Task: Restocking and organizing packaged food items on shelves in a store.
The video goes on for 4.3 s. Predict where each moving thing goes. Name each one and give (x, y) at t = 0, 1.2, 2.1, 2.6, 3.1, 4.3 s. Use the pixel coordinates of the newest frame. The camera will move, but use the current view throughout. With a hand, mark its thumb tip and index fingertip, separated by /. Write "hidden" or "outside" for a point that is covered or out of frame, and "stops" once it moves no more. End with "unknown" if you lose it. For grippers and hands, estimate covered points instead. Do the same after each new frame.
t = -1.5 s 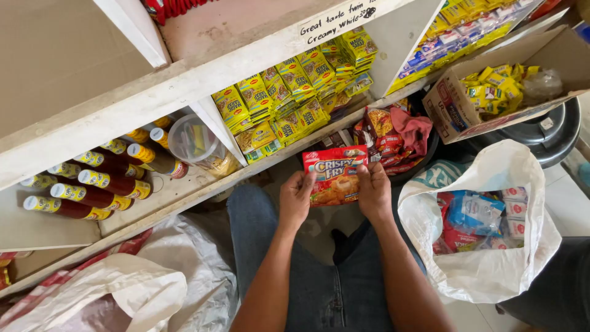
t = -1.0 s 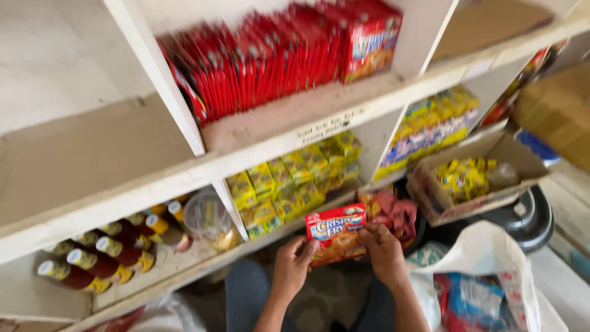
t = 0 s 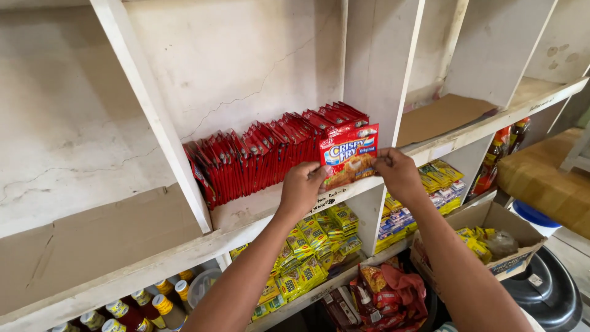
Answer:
red Crispy Fry packet: (349, 158) (345, 141) stops
left hand: (329, 168)/(328, 174) (332, 157)/(325, 158) (328, 166)/(321, 161) (319, 158)/(320, 160) (333, 164)/(322, 161) outside
right hand: (374, 160)/(373, 158) (357, 157)/(365, 151) (357, 159)/(364, 153) (355, 160)/(365, 154) (356, 159)/(366, 151) outside

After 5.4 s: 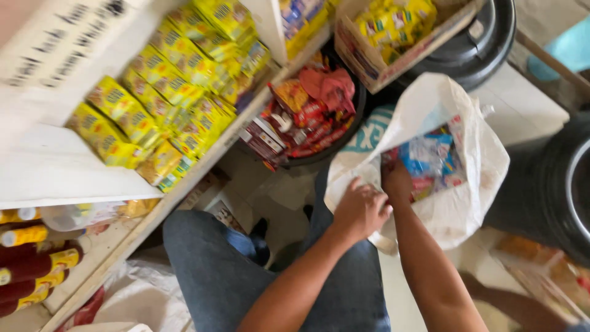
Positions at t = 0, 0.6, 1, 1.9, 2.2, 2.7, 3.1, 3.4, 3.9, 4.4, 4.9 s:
red Crispy Fry packet: hidden (401, 190) (357, 192) (209, 200) (210, 208) (219, 206) (198, 216) (195, 234) (189, 221) (202, 203) (215, 200)
left hand: (392, 209)/(384, 201) (384, 219)/(381, 210) (351, 197)/(344, 180) (176, 214)/(191, 207) (171, 218)/(188, 214) (169, 217)/(198, 224) (172, 218)/(194, 193) (151, 270)/(157, 210) (146, 269)/(150, 224) (152, 222)/(187, 199) (179, 218)/(192, 223)
right hand: (384, 164)/(394, 167) (407, 186)/(407, 188) unknown

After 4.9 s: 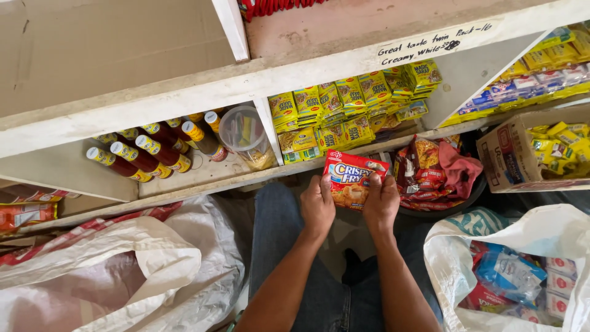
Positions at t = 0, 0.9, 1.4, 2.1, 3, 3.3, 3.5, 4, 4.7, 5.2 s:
red Crispy Fry packet: (353, 181) (351, 185) (355, 196) (348, 189) (340, 182) (343, 185) (345, 187) (360, 184) (460, 56) outside
left hand: (327, 176)/(325, 186) (323, 174)/(321, 184) (333, 177)/(329, 180) (321, 175)/(333, 181) (312, 172)/(322, 174) (318, 173)/(327, 177) (318, 175)/(326, 179) (336, 188)/(334, 190) (415, 82)/(399, 88) outside
right hand: (375, 174)/(372, 182) (382, 174)/(381, 186) (391, 172)/(388, 186) (375, 173)/(369, 179) (366, 177)/(357, 188) (371, 174)/(363, 182) (375, 174)/(368, 184) (393, 176)/(385, 184) (522, 63)/(513, 53) outside

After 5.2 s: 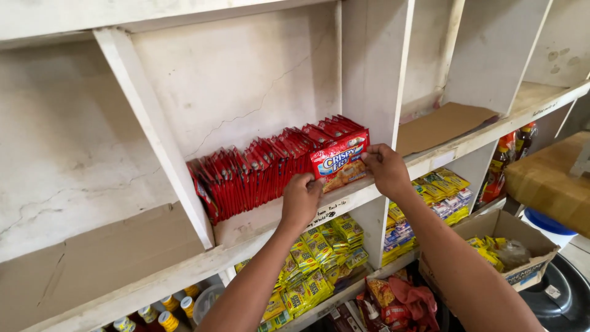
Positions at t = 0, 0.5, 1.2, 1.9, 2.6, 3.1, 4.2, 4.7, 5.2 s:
red Crispy Fry packet: (341, 161) (351, 159) (350, 156) (353, 157) (353, 155) (352, 155) hidden hidden hidden
left hand: (324, 179)/(319, 188) (335, 169)/(333, 176) (329, 180)/(325, 178) (329, 179)/(324, 176) (327, 177)/(325, 176) (326, 175)/(326, 176) outside outside outside
right hand: (364, 154)/(366, 154) (362, 162)/(372, 144) (348, 176)/(358, 159) (347, 177)/(359, 168) (345, 175)/(362, 154) (346, 169)/(364, 149) outside outside outside

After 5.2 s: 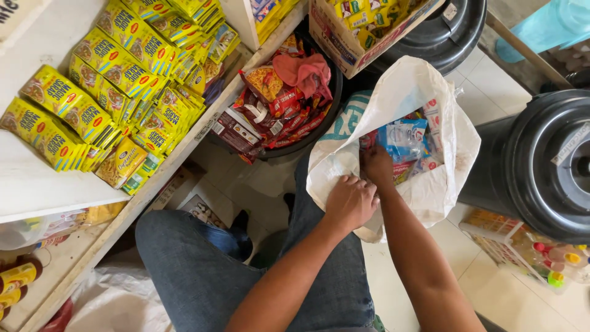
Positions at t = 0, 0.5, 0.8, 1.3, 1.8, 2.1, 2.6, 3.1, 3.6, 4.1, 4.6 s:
red Crispy Fry packet: hidden (389, 170) (388, 177) (304, 179) (238, 186) (213, 181) (158, 236) (140, 241) (169, 223) (160, 233) (176, 224)
left hand: (378, 198)/(370, 193) (376, 193)/(369, 178) (356, 172)/(359, 167) (278, 183)/(287, 180) (208, 196)/(226, 197) (187, 200)/(205, 202) (121, 224)/(138, 190) (107, 273)/(100, 216) (146, 210)/(165, 187) (118, 243)/(119, 201) (146, 211)/(174, 184)
right hand: (367, 151)/(370, 152) (404, 175)/(399, 177) (417, 191)/(411, 166) (332, 169)/(320, 162) (254, 164)/(240, 163) (227, 158)/(212, 157) (163, 197)/(164, 167) (109, 293)/(91, 226) (151, 239)/(134, 185) (131, 275)/(118, 215) (163, 237)/(145, 184)

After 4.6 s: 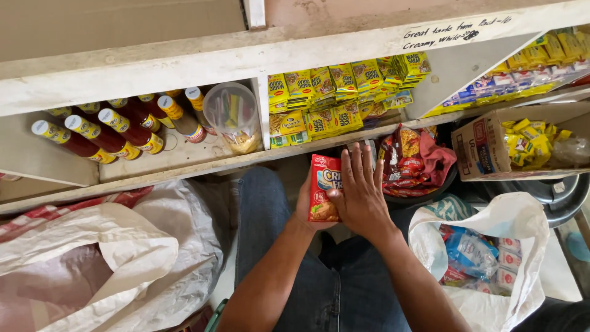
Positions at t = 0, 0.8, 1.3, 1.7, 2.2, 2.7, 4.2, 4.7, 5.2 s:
red Crispy Fry packet: (334, 189) (330, 184) (349, 178) (359, 183) (362, 187) (360, 191) (361, 182) (401, 139) (476, 93)
left hand: (312, 166)/(347, 163) (297, 154)/(345, 151) (327, 162)/(331, 172) (339, 165)/(331, 175) (343, 168)/(335, 175) (338, 165)/(333, 174) (343, 175)/(341, 184) (365, 151)/(365, 153) (415, 111)/(411, 106)
right hand: (328, 191)/(349, 151) (346, 178)/(366, 150) (366, 178)/(361, 183) (390, 172)/(379, 176) (397, 171)/(390, 183) (395, 172)/(391, 186) (395, 180)/(386, 184) (446, 147)/(431, 142) (539, 101)/(514, 99)

